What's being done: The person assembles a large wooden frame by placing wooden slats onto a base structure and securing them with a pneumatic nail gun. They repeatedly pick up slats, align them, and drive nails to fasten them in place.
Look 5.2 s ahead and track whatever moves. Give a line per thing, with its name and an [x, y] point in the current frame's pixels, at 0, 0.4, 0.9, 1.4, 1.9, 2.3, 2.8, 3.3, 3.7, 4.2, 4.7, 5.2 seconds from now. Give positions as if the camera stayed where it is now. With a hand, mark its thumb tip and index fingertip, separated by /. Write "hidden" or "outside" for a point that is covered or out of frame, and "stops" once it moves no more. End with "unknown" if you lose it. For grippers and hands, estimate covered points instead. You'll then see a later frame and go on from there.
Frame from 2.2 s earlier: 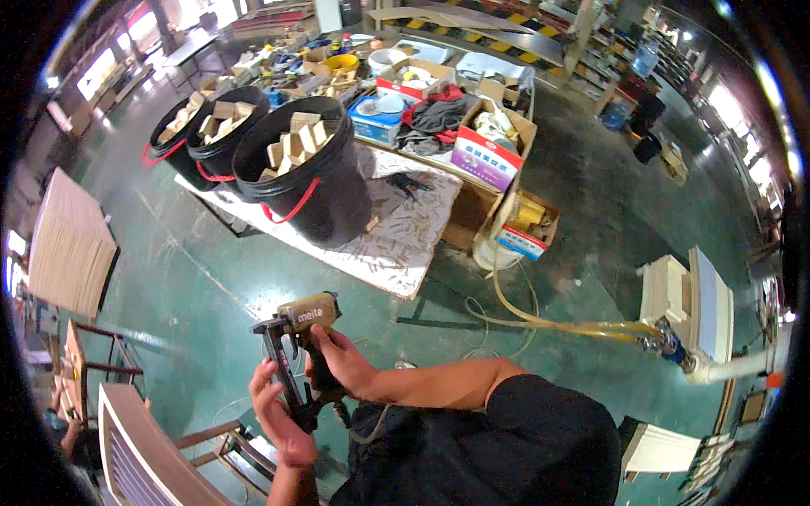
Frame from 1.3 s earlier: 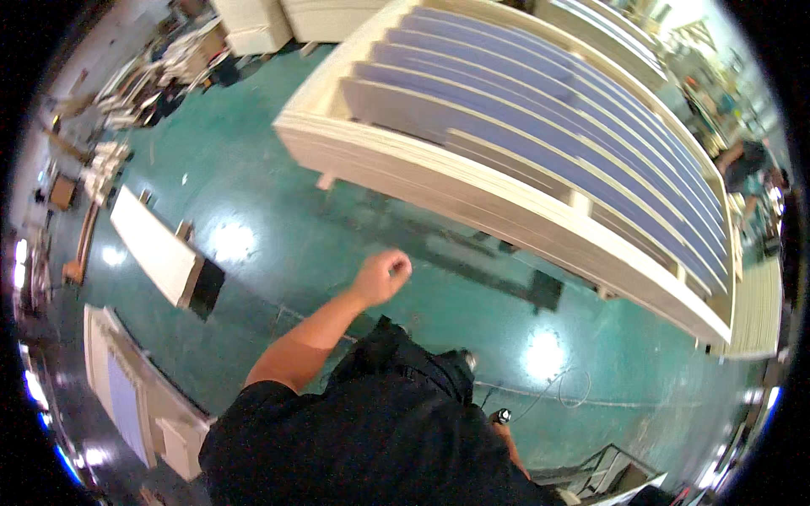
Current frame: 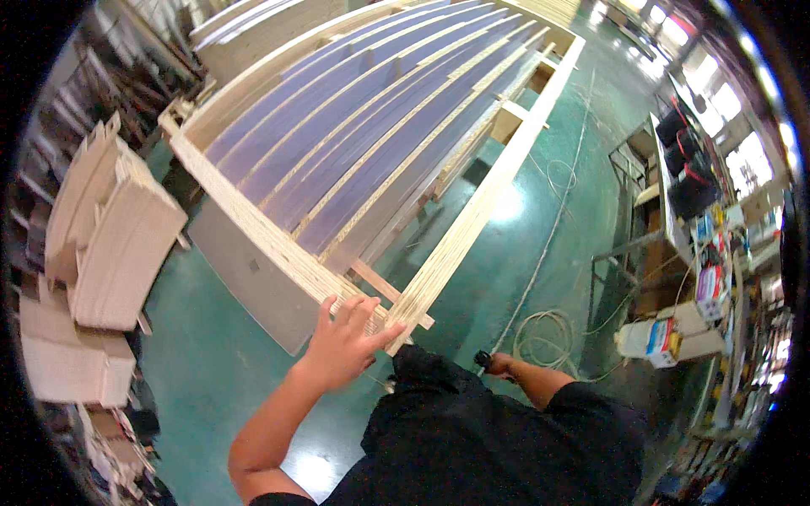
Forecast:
yellow pneumatic nail gun: [485, 362] [464, 391] [411, 423] [382, 447] [384, 446] [383, 444] [387, 440] [385, 443] [386, 441] [385, 437] [396, 434] [407, 396]
left hand: [376, 355]/[402, 325] [362, 347]/[405, 341] [374, 339]/[415, 331] [371, 336]/[417, 326] [376, 335]/[422, 327] [375, 337]/[422, 328] [377, 338]/[422, 331] [370, 335]/[420, 328] [373, 338]/[420, 330] [376, 340]/[421, 330] [413, 307]/[441, 312] [373, 317]/[441, 336]
right hand: [482, 374]/[489, 371] [455, 403]/[464, 405] [401, 427]/[412, 421] [371, 453]/[385, 446] [372, 452]/[386, 444] [373, 451]/[388, 445] [375, 446]/[388, 441] [374, 449]/[388, 442] [374, 448]/[388, 442] [374, 444]/[388, 438] [375, 430]/[395, 426] [377, 387]/[393, 389]

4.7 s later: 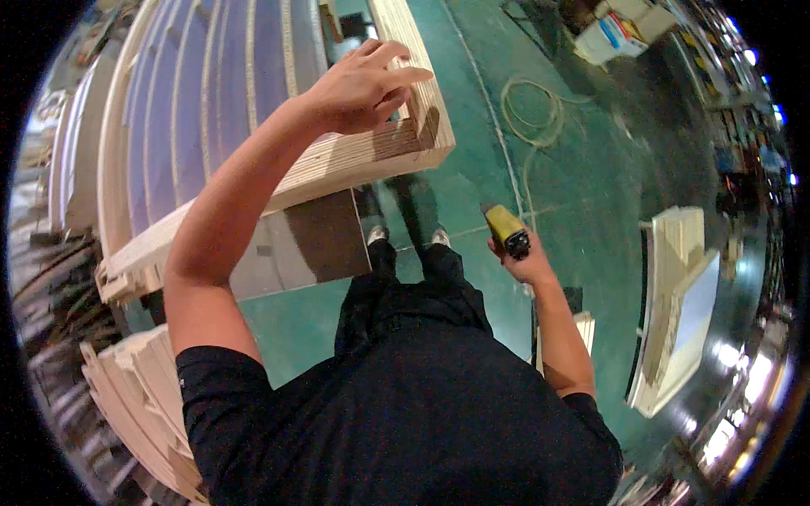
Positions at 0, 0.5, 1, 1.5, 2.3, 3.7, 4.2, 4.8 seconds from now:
yellow pneumatic nail gun: [506, 231] [486, 159] [520, 170] [477, 140] [488, 148] [467, 144] [474, 167] [390, 296]
left hand: [405, 94]/[430, 78] [384, 143]/[452, 98] [403, 145]/[426, 103] [415, 150]/[413, 129] [389, 137]/[436, 112] [405, 145]/[450, 91] [412, 144]/[453, 90] [245, 257]/[242, 234]
right hand: [488, 246]/[498, 227] [455, 178]/[468, 170] [487, 162]/[502, 162] [450, 140]/[468, 131] [461, 145]/[480, 141] [443, 170]/[453, 153] [445, 190]/[456, 177] [376, 323]/[389, 289]

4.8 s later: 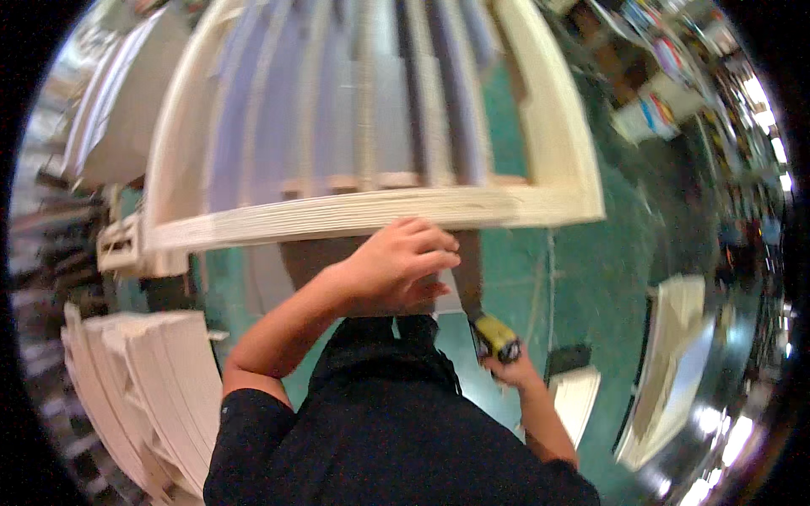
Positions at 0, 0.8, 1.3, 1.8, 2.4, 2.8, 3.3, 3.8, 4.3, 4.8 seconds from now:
yellow pneumatic nail gun: [494, 338] [347, 358] [336, 353] [300, 344] [167, 300] [154, 272] [158, 274] [158, 279] [247, 367] [462, 418]
left hand: [443, 289]/[454, 264] [189, 252]/[160, 215] [190, 249]/[160, 218] [190, 253]/[160, 221] [173, 222]/[181, 229] [173, 228]/[182, 234] [174, 229]/[180, 236] [177, 228]/[185, 233] [168, 241]/[183, 221] [160, 224]/[162, 189]
right hand: [479, 362]/[491, 332] [335, 361]/[344, 357] [322, 357]/[336, 356] [281, 352]/[305, 346] [156, 300]/[175, 290] [146, 274]/[160, 264] [149, 280]/[165, 265] [152, 283]/[161, 271] [237, 375]/[250, 357] [445, 416]/[462, 411]

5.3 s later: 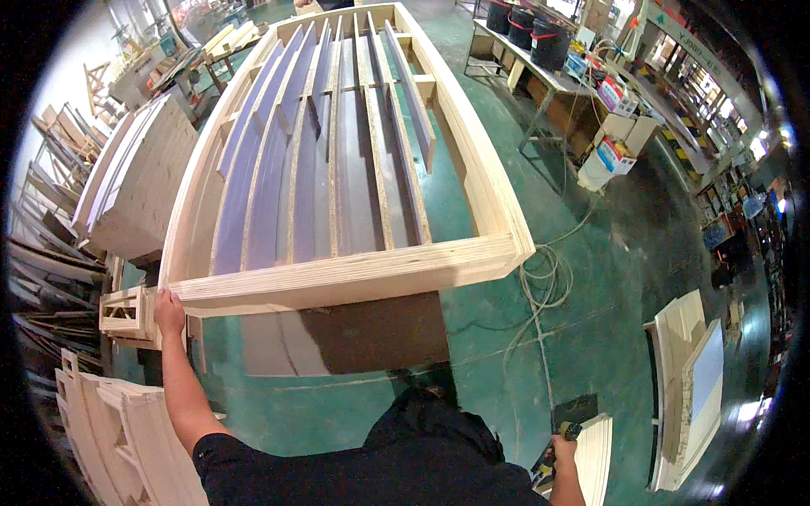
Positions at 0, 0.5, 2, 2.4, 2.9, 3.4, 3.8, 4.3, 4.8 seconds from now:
yellow pneumatic nail gun: [562, 443] [562, 414] [596, 254] [570, 120] [553, 78] [556, 85] [556, 83] [555, 66] hidden
small plywood block: hidden hidden hidden hidden hidden hidden hidden [535, 5] [491, 59]
small plywood block: hidden hidden hidden hidden hidden hidden hidden [537, 13] [505, 51]
left hand: [171, 293]/[167, 290] [166, 296]/[161, 289] [552, 191]/[547, 191] [537, 117]/[534, 118] [529, 61]/[527, 62] [563, 32]/[563, 32] [562, 44]/[560, 45] [525, 6]/[528, 9] [488, 60]/[481, 63]
right hand: [554, 437]/[558, 438] [552, 413]/[557, 411] [579, 255]/[580, 259] [569, 134]/[573, 128] [548, 88]/[553, 84] [548, 96]/[554, 93] [546, 92]/[555, 94] [533, 65]/[534, 61] [509, 54]/[500, 55]

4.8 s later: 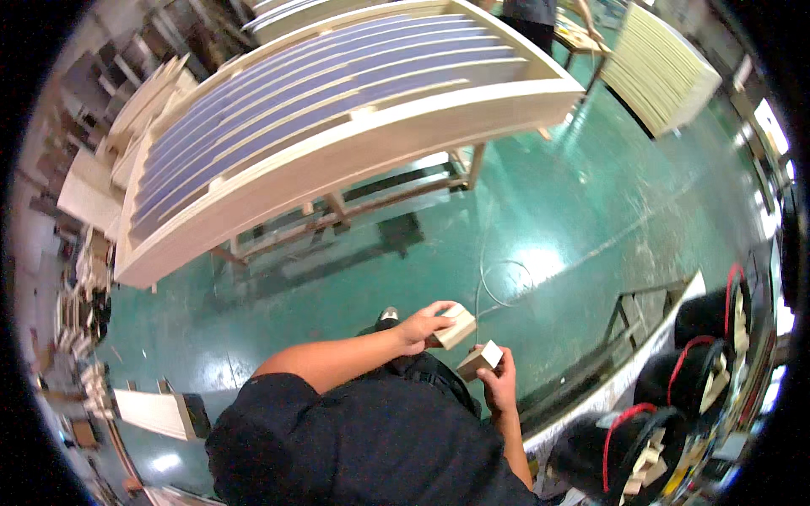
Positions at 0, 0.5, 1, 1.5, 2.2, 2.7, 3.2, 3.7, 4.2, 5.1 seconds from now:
yellow pneumatic nail gun: hidden hidden hidden hidden hidden hidden [509, 467] [519, 457] [330, 274] [203, 184]
small plywood block: [452, 325] [229, 184] [215, 200] [218, 195] [224, 186] [214, 188] [203, 190] stops
small plywood block: [480, 361] [380, 115] [364, 117] [360, 116] [364, 115] [344, 110] stops
left hand: [452, 319]/[457, 305] [241, 186]/[222, 174] [217, 198]/[202, 189] [217, 191]/[203, 184] [221, 189]/[209, 178] [200, 163]/[198, 160] [355, 298]/[359, 285] [351, 305]/[352, 300] [211, 227]/[208, 184] [208, 224]/[209, 190]
right hand: [478, 371]/[489, 347] [376, 122]/[391, 99] [362, 118]/[372, 100] [364, 119]/[375, 100] [364, 124]/[377, 99] [451, 367]/[462, 362] [504, 456]/[503, 462] [529, 436]/[521, 438] [320, 291]/[327, 270] [208, 189]/[196, 183]

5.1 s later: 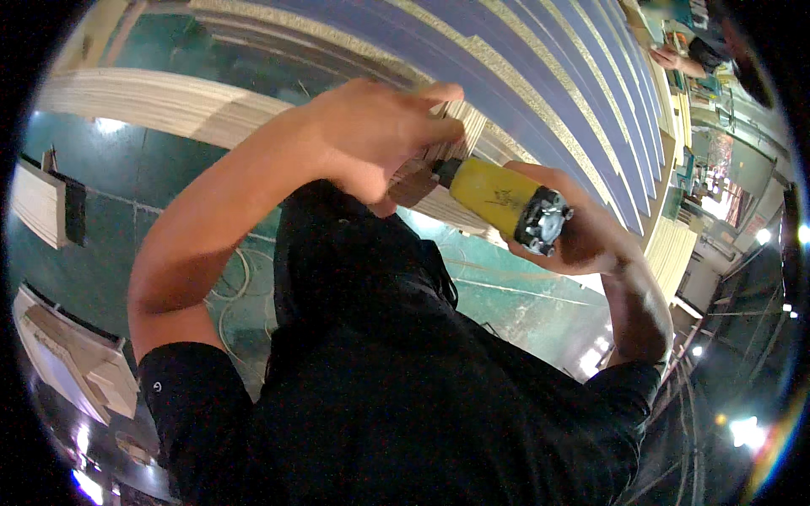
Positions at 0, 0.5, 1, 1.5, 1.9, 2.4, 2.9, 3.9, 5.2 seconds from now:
yellow pneumatic nail gun: [500, 200] [512, 204] [527, 235] [586, 323] [607, 313] [610, 287] [604, 283] [604, 307] [489, 168]
small plywood block: [458, 129] [455, 129] [453, 128] [453, 128] [453, 128] [453, 128] [453, 128] [453, 128] [441, 111]
small plywood block: [597, 248] [597, 248] [597, 248] [597, 248] [597, 248] [591, 245] [597, 249] [610, 260] hidden
left hand: [378, 195]/[450, 140] [376, 188]/[454, 131] [373, 192]/[455, 129] [429, 121]/[460, 70] [564, 276]/[601, 242] [556, 267]/[594, 241] unknown
right hand: [509, 255]/[494, 176] [521, 251]/[521, 175] [528, 280]/[529, 209] [579, 339]/[579, 320] [609, 330]/[607, 307] [613, 303]/[611, 278] [609, 299]/[606, 273] [603, 327]/[598, 302] [483, 226]/[487, 168]

